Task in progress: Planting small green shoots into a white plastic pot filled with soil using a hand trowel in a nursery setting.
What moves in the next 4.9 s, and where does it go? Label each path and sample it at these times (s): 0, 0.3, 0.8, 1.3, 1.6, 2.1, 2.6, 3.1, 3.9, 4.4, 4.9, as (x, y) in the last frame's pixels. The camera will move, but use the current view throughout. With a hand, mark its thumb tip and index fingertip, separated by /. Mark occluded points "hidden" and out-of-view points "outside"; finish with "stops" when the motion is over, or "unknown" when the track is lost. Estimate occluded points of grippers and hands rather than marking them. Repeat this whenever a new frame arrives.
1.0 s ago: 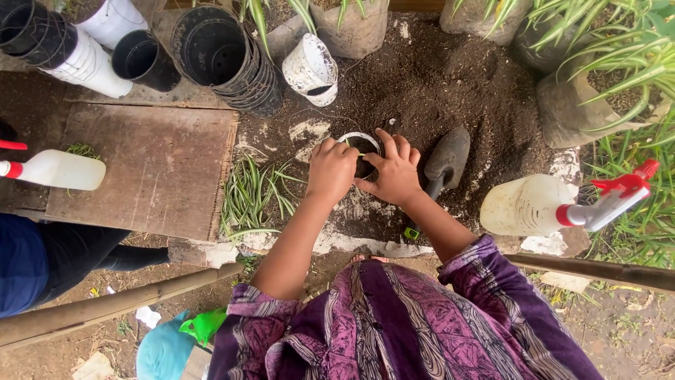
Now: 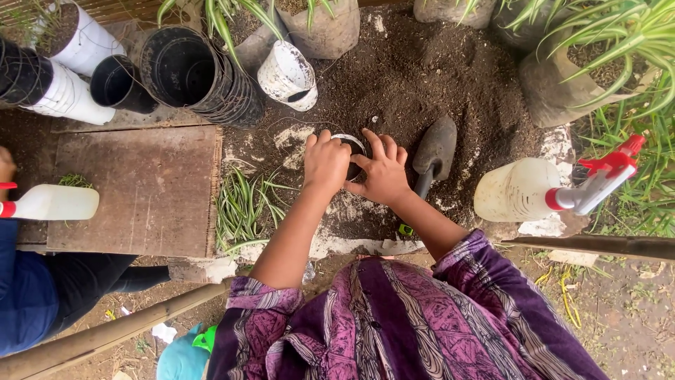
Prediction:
left hand: (345, 156)/(343, 159) (350, 161)/(345, 163) (343, 164)/(349, 153) (331, 152)/(338, 144) (333, 173)/(302, 168) (326, 170)/(319, 159) (325, 164)/(309, 156) (340, 175)/(334, 160) (341, 165)/(334, 166) (349, 180)/(331, 173) (363, 184)/(345, 165)
right hand: (343, 184)/(354, 159) (345, 184)/(356, 156) (349, 184)/(353, 155) (351, 185)/(355, 160) (351, 183)/(357, 149) (355, 192)/(363, 151) (544, 235)/(664, 243) (546, 180)/(609, 165) (545, 178)/(608, 166) (544, 178)/(611, 166) (561, 181)/(609, 130)

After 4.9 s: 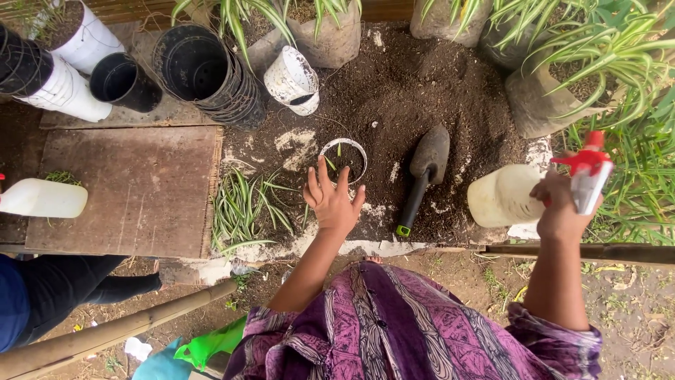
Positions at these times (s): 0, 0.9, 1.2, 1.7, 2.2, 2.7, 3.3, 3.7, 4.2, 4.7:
small white plastic pot with soil and shoots: (343, 161) (343, 161) (343, 161) (343, 161) (343, 161) (343, 161) (343, 161) (340, 162) (336, 155) (324, 107)
translucent spray bottle with red and white trigger: (530, 192) (486, 239) (485, 240) (483, 240) (522, 195) (528, 194) stops
left hand: (364, 185)/(346, 167) (331, 215)/(307, 200) (331, 215)/(307, 200) (331, 216)/(308, 200) (330, 216)/(307, 201) (335, 196)/(320, 184) (328, 180)/(327, 176) (318, 174)/(316, 168) (320, 175)/(316, 162) (302, 130)/(292, 110)
right hand: (551, 181)/(591, 136) (476, 241)/(475, 237) (474, 241)/(471, 236) (471, 242)/(457, 223) (533, 185)/(535, 178) (541, 185)/(588, 164) (419, 186)/(423, 161) (352, 185)/(360, 135) (339, 182)/(360, 134) (331, 141)/(358, 80)

